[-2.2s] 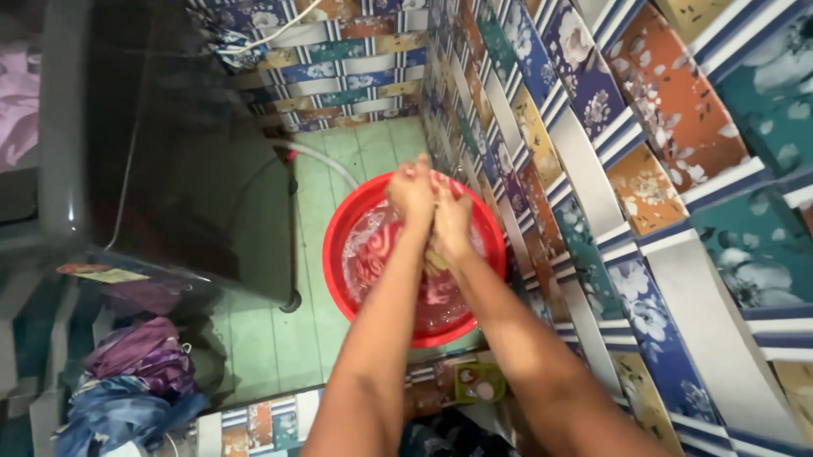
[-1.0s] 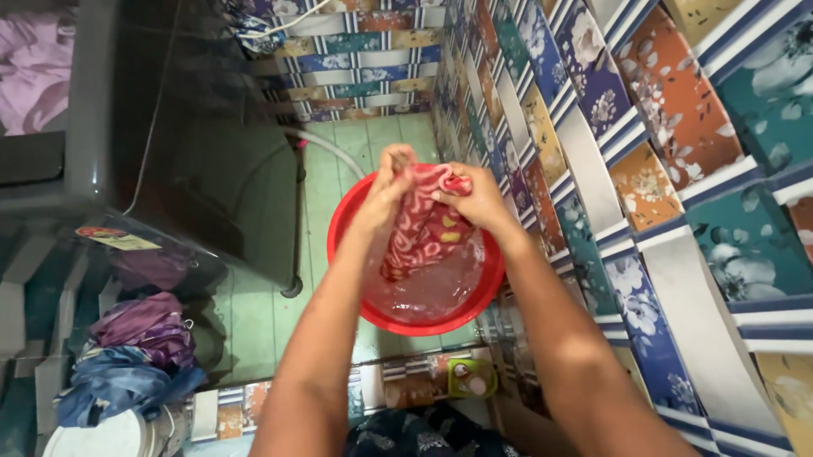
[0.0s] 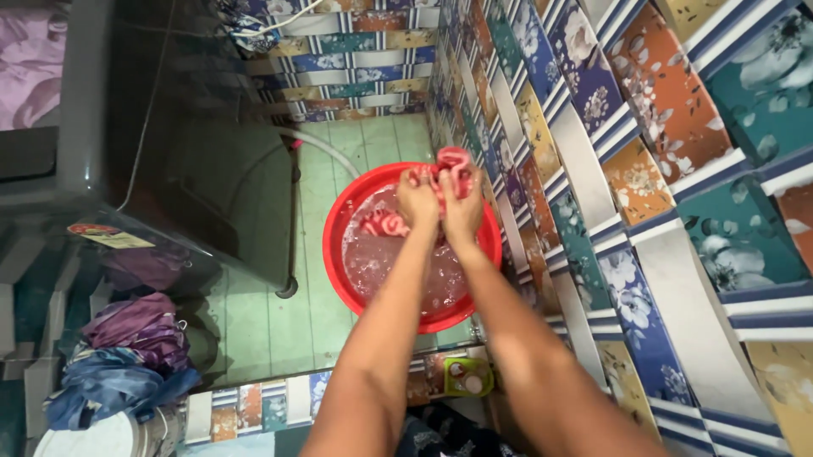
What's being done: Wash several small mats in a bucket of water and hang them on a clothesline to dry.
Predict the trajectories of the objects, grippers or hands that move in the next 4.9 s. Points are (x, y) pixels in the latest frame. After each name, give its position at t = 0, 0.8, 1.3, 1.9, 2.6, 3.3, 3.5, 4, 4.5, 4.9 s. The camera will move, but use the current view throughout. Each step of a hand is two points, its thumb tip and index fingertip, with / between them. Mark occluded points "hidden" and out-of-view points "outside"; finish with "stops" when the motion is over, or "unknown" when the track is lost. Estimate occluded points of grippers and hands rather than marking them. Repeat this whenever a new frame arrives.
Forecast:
red floral mat with black backing: (432, 193) (427, 193) (409, 253) (418, 223) (432, 281) (403, 201) (404, 172) (419, 169) (427, 158) (396, 243)
left hand: (429, 177)/(426, 171) (413, 154)/(411, 164) (376, 234)/(381, 234) (425, 285)/(414, 239) (407, 282)/(399, 286) (370, 196)/(361, 177) (396, 191)/(347, 118) (438, 121)/(421, 105) (446, 120)/(415, 100) (391, 245)/(376, 211)
right hand: (439, 171)/(460, 157) (440, 184)/(436, 177) (450, 249)/(455, 232) (450, 289)/(423, 260) (449, 278)/(451, 280) (450, 155)/(446, 142) (426, 114)/(427, 92) (456, 174)/(497, 93) (415, 237)/(447, 185) (420, 259)/(449, 210)

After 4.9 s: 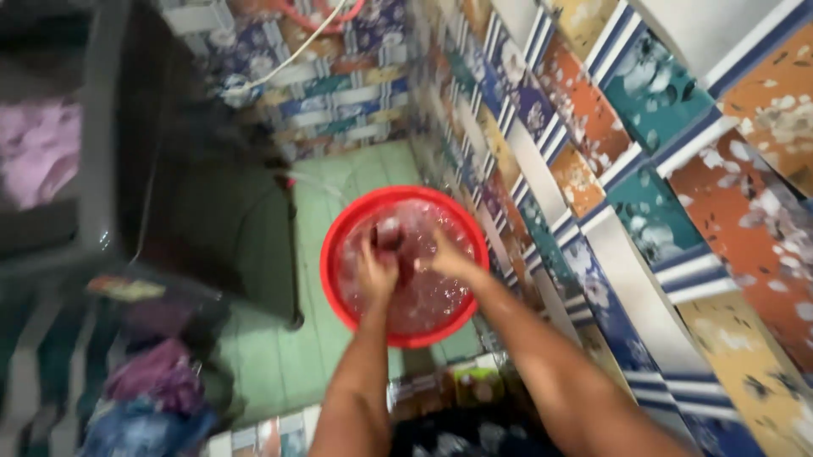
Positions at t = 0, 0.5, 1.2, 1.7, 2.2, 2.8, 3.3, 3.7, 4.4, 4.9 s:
red floral mat with black backing: (391, 248) (402, 287) (399, 184) (407, 257) (406, 211) (387, 144) (391, 177) (370, 172) (380, 132) (365, 105)
left hand: (387, 250)/(370, 221) (393, 273)/(393, 278) (395, 143)/(384, 135) (409, 264)/(407, 241) (400, 206)/(390, 191) (319, 128)/(322, 104) (418, 228)/(375, 161) (391, 182)/(356, 154) (394, 142)/(366, 93) (381, 117)/(356, 92)
right hand: (414, 259)/(435, 214) (439, 302)/(431, 271) (415, 209)/(431, 155) (449, 238)/(448, 221) (428, 270)/(419, 233) (419, 151)/(426, 125) (407, 154)/(395, 148) (359, 159)/(356, 161) (406, 184)/(391, 131) (371, 184)/(362, 162)

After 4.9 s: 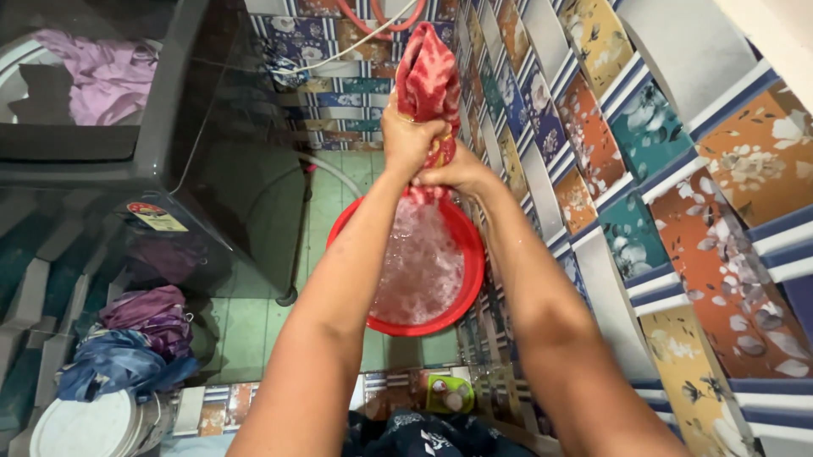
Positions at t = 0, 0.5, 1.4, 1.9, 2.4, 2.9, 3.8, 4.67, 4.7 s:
red floral mat with black backing: (429, 108) (414, 123) (426, 160) (411, 182) (410, 214) (395, 232) (378, 214) (391, 198) (392, 199)
left hand: (442, 122)/(424, 95) (422, 128)/(409, 108) (424, 132)/(408, 133) (362, 155)/(389, 151) (395, 149)/(397, 141) (400, 199)/(398, 183) (357, 191)/(340, 193) (354, 166)/(394, 121) (370, 163)/(400, 127)
right hand: (417, 183)/(412, 161) (411, 171)/(415, 147) (425, 193)/(416, 181) (431, 210)/(397, 211) (429, 231)/(405, 220) (379, 253)/(385, 242) (396, 246)/(394, 186) (411, 222)/(386, 215) (410, 223)/(385, 216)

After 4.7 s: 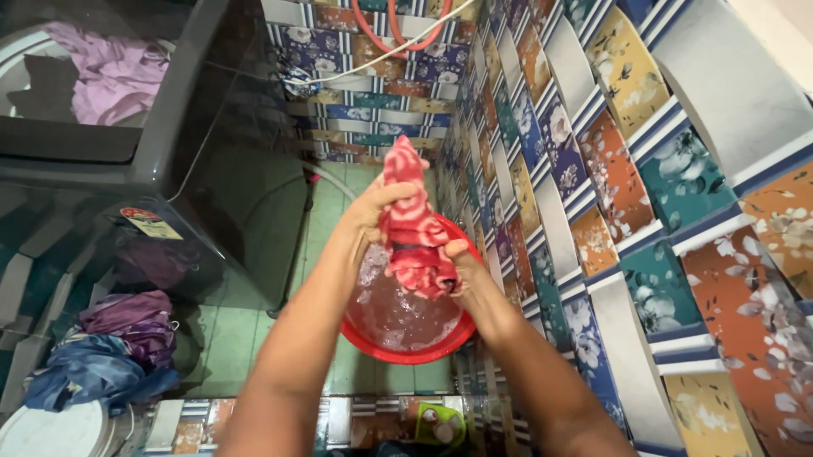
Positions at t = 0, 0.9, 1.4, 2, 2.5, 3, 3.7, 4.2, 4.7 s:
red floral mat with black backing: (412, 222) (413, 165) (405, 202) (427, 177) (420, 184) (411, 159) (410, 191) (437, 246) (490, 212)
left hand: (396, 186)/(425, 151) (415, 128)/(401, 140) (402, 162)/(389, 163) (401, 149)/(411, 137) (436, 188)/(439, 159) (426, 148)/(415, 140) (410, 171)/(404, 172) (443, 225)/(435, 211) (343, 209)/(389, 207)
right hand: (427, 248)/(400, 238) (423, 186)/(423, 179) (405, 223)/(403, 217) (437, 212)/(415, 221) (471, 187)/(417, 200) (455, 182)/(442, 180) (452, 204)/(439, 207) (464, 239)/(444, 242) (519, 223)/(502, 204)

